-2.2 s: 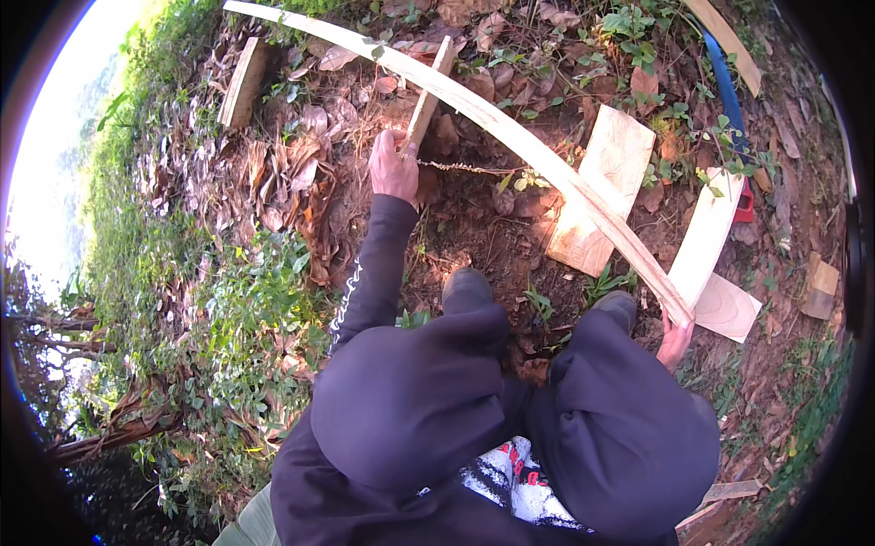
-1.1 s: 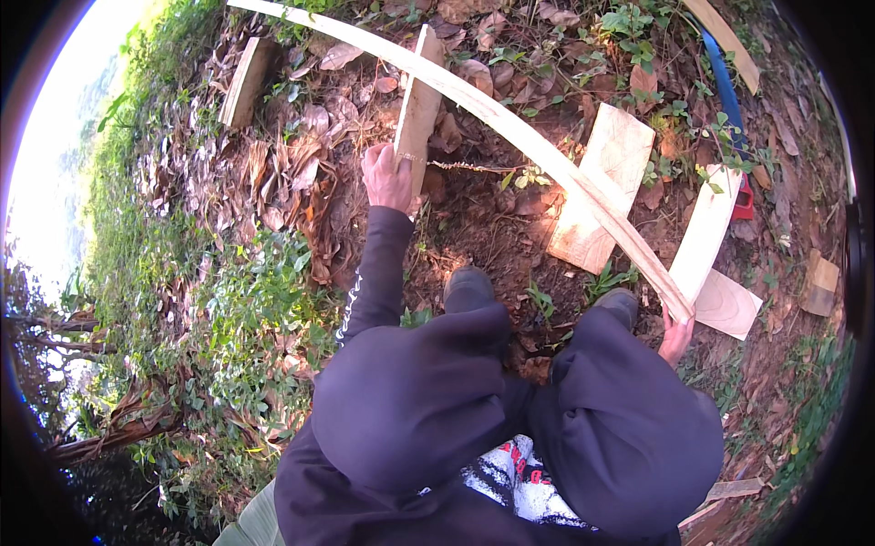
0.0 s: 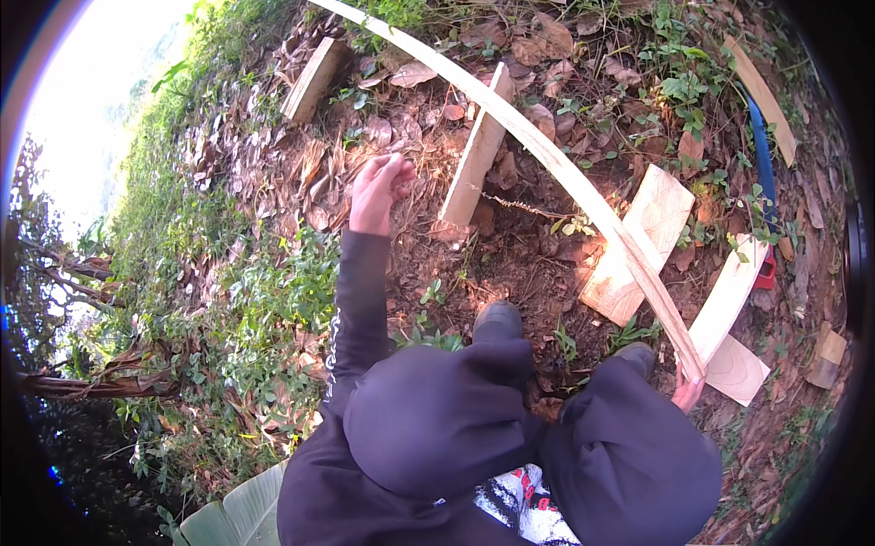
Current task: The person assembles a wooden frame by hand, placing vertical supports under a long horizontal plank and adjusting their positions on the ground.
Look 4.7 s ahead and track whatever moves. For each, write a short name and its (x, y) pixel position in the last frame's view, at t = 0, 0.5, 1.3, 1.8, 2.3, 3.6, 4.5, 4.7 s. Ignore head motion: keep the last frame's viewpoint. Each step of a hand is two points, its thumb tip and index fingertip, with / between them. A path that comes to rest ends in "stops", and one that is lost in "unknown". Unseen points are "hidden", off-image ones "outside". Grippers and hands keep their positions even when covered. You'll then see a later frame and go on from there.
long narrow wooden plank: (547, 150) (544, 153) (545, 172) (552, 174) (545, 170) (549, 173) (565, 194) (567, 201)
short wooden board: (638, 246) (638, 246) (638, 246) (638, 246) (635, 242) (641, 237) (659, 249) (660, 249)
left hand: (395, 159)/(399, 161) (455, 93)/(459, 96) (436, 107)/(436, 113) (581, 293)/(569, 282) (608, 308)/(587, 264) (609, 298)/(611, 275) (600, 313)/(598, 264) (598, 313)/(595, 266)
right hand: (574, 418)/(610, 377) (581, 414)/(616, 368) (595, 397)/(629, 347) (642, 424)/(657, 397) (686, 399)/(691, 380) (691, 398)/(691, 378) (696, 380)/(693, 360) (695, 380)/(692, 361)

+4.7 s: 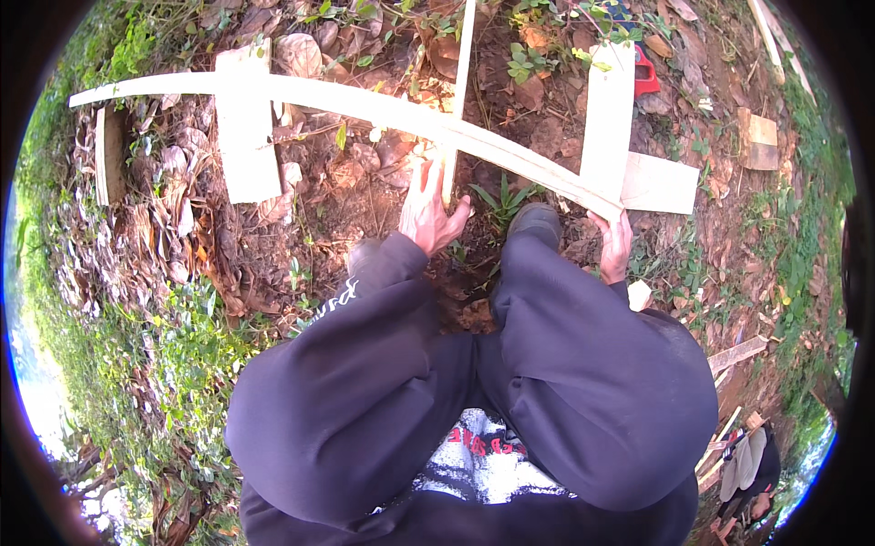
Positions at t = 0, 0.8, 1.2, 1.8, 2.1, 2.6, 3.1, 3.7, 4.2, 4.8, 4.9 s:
long narrow wooden plank: (372, 106) (366, 106) (370, 104) (356, 105) (361, 105) (358, 104) (361, 103) (316, 90) (302, 89) (312, 91) (312, 91)
short wooden board: (459, 98) (471, 97) (484, 101) (458, 100) (466, 98) (469, 99) (468, 99) (460, 82) (458, 70) (460, 95) (460, 95)
left hand: (466, 199)/(436, 154) (484, 197)/(460, 150) (493, 199)/(467, 150) (480, 200)/(455, 153) (478, 200)/(472, 153) (482, 201)/(473, 153) (480, 200)/(474, 151) (482, 206)/(481, 150) (483, 208)/(483, 153) (427, 204)/(395, 171) (319, 180)/(288, 176)
right hand: (618, 216)/(605, 197) (616, 217)/(603, 199) (620, 220)/(606, 202) (621, 215)/(607, 194) (620, 215)/(607, 194) (619, 215)/(610, 193) (618, 216)/(611, 193) (526, 137)/(525, 86) (472, 88)/(473, 58) stops

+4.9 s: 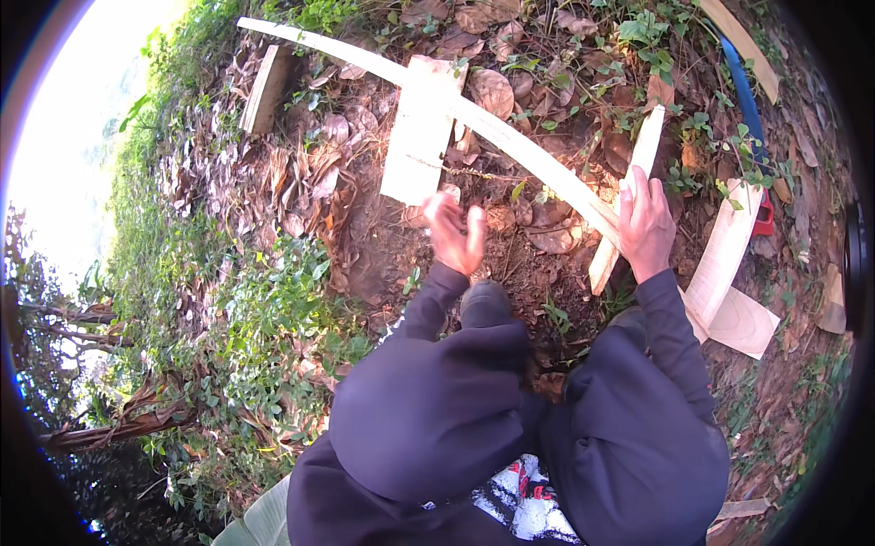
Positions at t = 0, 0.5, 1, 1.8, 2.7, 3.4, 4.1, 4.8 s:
long narrow wooden plank: (503, 134) (503, 134) (504, 135) (504, 135) (517, 144) (522, 150) (514, 143) (513, 141)
short wooden board: (421, 131) (426, 131) (426, 132) (443, 122) (448, 119) (452, 125) (452, 125) (459, 117)
left hand: (476, 211)/(451, 195) (416, 183)/(377, 164) (432, 181)/(387, 167) (433, 171)/(411, 163) (449, 170)/(415, 157) (579, 268)/(566, 247) (449, 175)/(417, 153) (451, 172)/(440, 165)

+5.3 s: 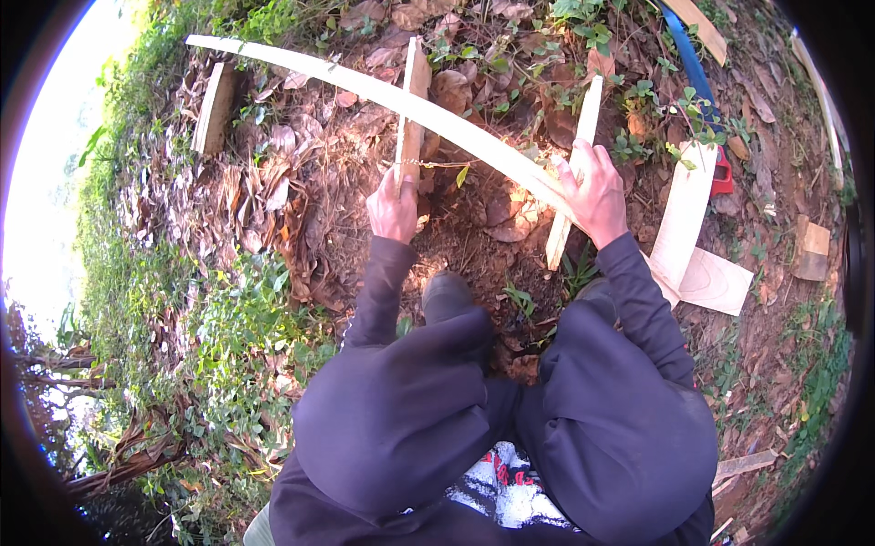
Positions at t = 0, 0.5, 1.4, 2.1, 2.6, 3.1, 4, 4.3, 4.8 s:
short wooden board: (413, 117) (415, 120) (414, 136) stops
left hand: (407, 176)/(394, 167) (415, 181)/(402, 168) (553, 263)/(553, 214) (548, 253)/(546, 210) (555, 261)/(543, 207) (550, 260)/(540, 212) (554, 266)/(539, 212) (554, 265)/(536, 209) (557, 263)/(554, 219)
right hand: (561, 161)/(580, 142) (561, 162)/(582, 140) (567, 165)/(582, 142) (570, 165)/(580, 129) (572, 165)/(580, 127) (580, 170)/(593, 130) (576, 175)/(593, 128) stops

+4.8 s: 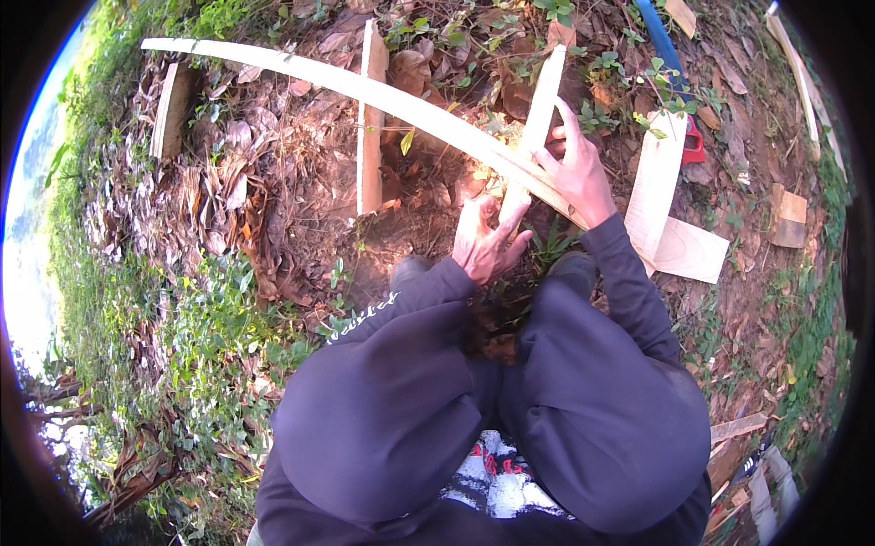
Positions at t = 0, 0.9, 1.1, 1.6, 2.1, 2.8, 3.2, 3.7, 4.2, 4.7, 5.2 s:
long narrow wooden plank: (424, 116) (428, 119) (427, 120) (392, 100) stops
short wooden board: (535, 139) (548, 150) (539, 145) (528, 143) (522, 139) (524, 139) (532, 147) (517, 135) (518, 157) (525, 171) (515, 194)
wide pale wooden board: (686, 250) (686, 250) (686, 250) (686, 250) (686, 250) (688, 254) (720, 282) (839, 314) (630, 85) (533, 78) (496, 87)
left hand: (525, 239)/(518, 194) (528, 245)/(508, 190) (528, 248)/(514, 209) (519, 241)/(506, 214) (507, 239)/(495, 211) (500, 235)/(492, 210) (501, 230)/(491, 203) (498, 225)/(488, 199) (513, 233)/(501, 210) stops
right hand: (535, 150)/(554, 99) (564, 147)/(585, 105) (552, 144)/(566, 103) (637, 173)/(635, 151) (691, 244)/(693, 239) (676, 259)/(674, 264) (701, 265)/(710, 270) (798, 262)/(812, 262) (649, 82)/(617, 56) (560, 87)/(557, 96) (538, 113)/(530, 121)

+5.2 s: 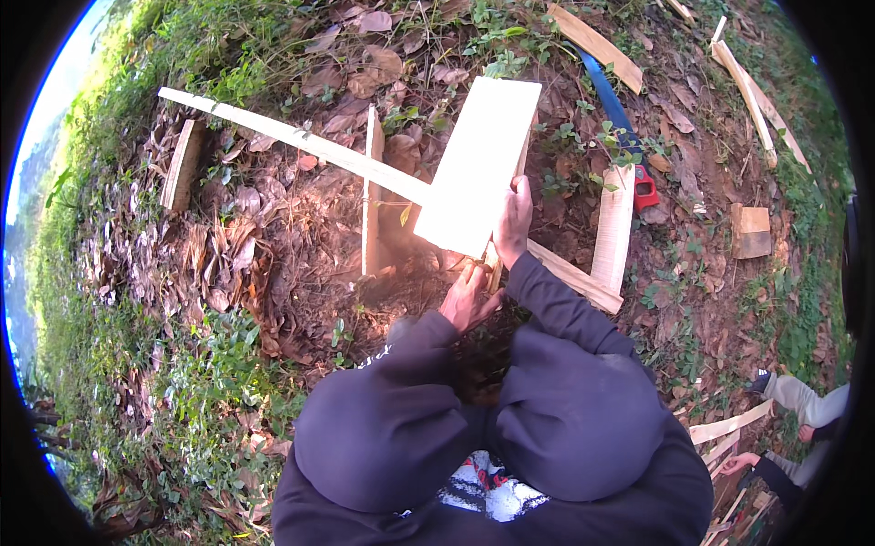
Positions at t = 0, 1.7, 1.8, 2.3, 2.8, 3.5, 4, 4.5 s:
short wooden board: (496, 257) (509, 210) stops
wide pale wooden board: (479, 167) (461, 171) (434, 162) (240, 226) (272, 216) (275, 204) (273, 207) (263, 252)
left hand: (501, 294)/(489, 272) (444, 227)/(458, 224) (412, 237)/(426, 231) (258, 294)/(259, 289) (283, 275)/(282, 275) (281, 265)/(279, 269) (281, 264)/(278, 268) (236, 296)/(230, 297)

